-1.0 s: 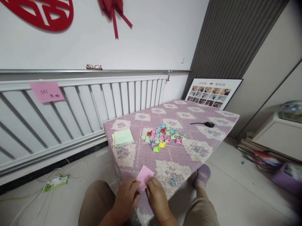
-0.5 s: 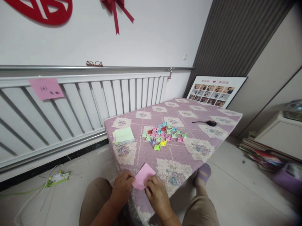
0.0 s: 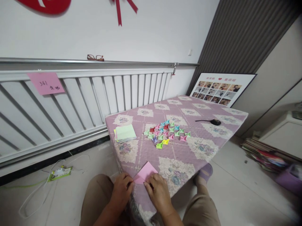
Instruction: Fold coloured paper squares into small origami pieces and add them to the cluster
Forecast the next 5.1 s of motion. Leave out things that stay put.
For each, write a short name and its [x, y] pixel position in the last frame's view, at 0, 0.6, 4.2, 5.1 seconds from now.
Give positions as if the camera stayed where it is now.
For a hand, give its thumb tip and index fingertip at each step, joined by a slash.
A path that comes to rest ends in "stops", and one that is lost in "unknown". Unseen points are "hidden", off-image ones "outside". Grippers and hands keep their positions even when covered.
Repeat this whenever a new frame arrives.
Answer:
right hand: [146, 182]/[147, 186] [146, 177]/[148, 182] [156, 180]/[159, 166] [150, 187]/[150, 184]

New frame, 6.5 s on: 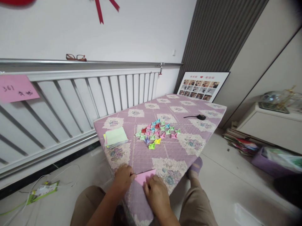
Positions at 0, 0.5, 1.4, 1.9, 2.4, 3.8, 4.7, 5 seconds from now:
pink paper square: [145, 176] [145, 177] [145, 178] [145, 178] [146, 178] [146, 204] [146, 211] [146, 212]
left hand: [134, 174]/[132, 176] [133, 174]/[131, 176] [138, 191]/[141, 178] [139, 195]/[142, 180] [136, 194]/[137, 179] [146, 201]/[146, 198] [147, 209]/[150, 206] [148, 211]/[151, 209]
right hand: [147, 182]/[147, 183] [148, 182]/[148, 185] [150, 184]/[151, 175] [150, 185]/[153, 171] [151, 186]/[155, 169] [165, 206]/[161, 199] [162, 223]/[161, 224] outside/[162, 224]

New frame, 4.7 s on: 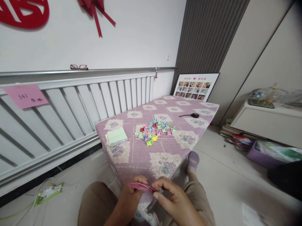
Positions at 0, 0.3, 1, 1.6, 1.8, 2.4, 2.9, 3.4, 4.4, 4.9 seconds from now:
pink paper square: [143, 187] [143, 188] [144, 189] [152, 193] [152, 194] [154, 198] [150, 192] [147, 184] [149, 181] [149, 183]
left hand: [145, 187]/[147, 185] [145, 189]/[147, 187] [145, 189]/[147, 188] [149, 194]/[151, 197] [148, 189]/[148, 195] [149, 198]/[150, 201] [146, 189]/[148, 190] [143, 192]/[151, 185] [148, 194]/[145, 197] [148, 191]/[143, 194]
right hand: [154, 191]/[154, 193] [154, 193]/[155, 193] [156, 188]/[154, 191] [154, 190]/[152, 196] [153, 188]/[151, 189] [151, 184]/[151, 189] [150, 189]/[150, 188] [152, 192]/[147, 177] [154, 189]/[149, 183] [154, 184]/[150, 181]

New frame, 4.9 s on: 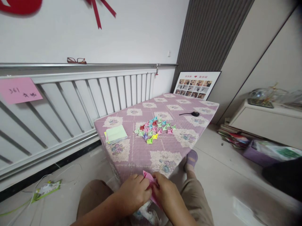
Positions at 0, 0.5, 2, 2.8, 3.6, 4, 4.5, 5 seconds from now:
pink paper square: [151, 182] [146, 178] [143, 179] [143, 182] [143, 182] [144, 181] [143, 180] [141, 179]
left hand: [149, 191]/[144, 194] [142, 178]/[141, 181] [138, 173]/[141, 173] [136, 178]/[143, 171] [139, 186]/[144, 178] [140, 188]/[144, 182] [141, 194]/[144, 185] [145, 213]/[145, 190]
right hand: [156, 183]/[151, 180] [151, 175]/[147, 174] [149, 175]/[145, 173] [153, 179]/[147, 177] [150, 182]/[145, 179] [149, 189]/[144, 181] [149, 191]/[144, 182] [146, 188]/[142, 178]

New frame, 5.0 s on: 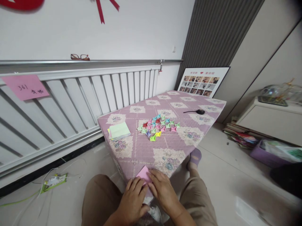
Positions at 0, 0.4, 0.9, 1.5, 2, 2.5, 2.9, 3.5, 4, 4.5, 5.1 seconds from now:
pink paper square: [144, 175] [142, 177] [144, 177] [145, 177] [146, 177] [148, 171] [145, 171] [147, 180] [148, 186] [148, 169] [148, 166]
left hand: [148, 208]/[148, 187] [148, 211]/[146, 191] [147, 211]/[147, 186] [143, 207]/[147, 185] [143, 206]/[147, 186] [138, 191]/[135, 175] [145, 173]/[144, 171] [143, 173]/[142, 178] [146, 177]/[147, 181] [143, 182]/[149, 178] [150, 190]/[153, 177]
right hand: [150, 184]/[145, 175] [142, 189]/[141, 170] [149, 194]/[146, 172] [147, 171]/[147, 168] [146, 169]/[146, 169] [150, 162]/[153, 168] [151, 166]/[151, 171] [147, 183]/[146, 182] [149, 180]/[152, 185] [151, 165]/[150, 168] [151, 166]/[152, 159]

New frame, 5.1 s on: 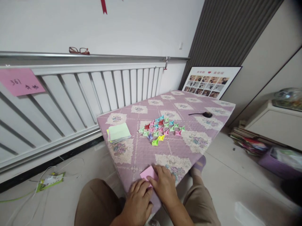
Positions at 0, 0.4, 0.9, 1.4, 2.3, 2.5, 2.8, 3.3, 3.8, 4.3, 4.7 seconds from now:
left hand: [151, 205]/[154, 189] [144, 178]/[146, 179] [144, 176]/[147, 171] [143, 176]/[144, 175] [141, 179]/[144, 179] [141, 186]/[148, 179] [142, 188]/[148, 180] [141, 189]/[148, 181] [139, 191]/[148, 182] [141, 188]/[147, 182] [146, 184]/[145, 182]
right hand: [152, 175]/[153, 167] [152, 174]/[153, 168] [153, 175]/[152, 169] [153, 176]/[156, 177] [154, 186]/[152, 181] [155, 188]/[152, 180] [151, 188]/[148, 180] [153, 191]/[150, 183] [162, 188]/[159, 185] [155, 180]/[155, 180] [156, 180]/[154, 172]

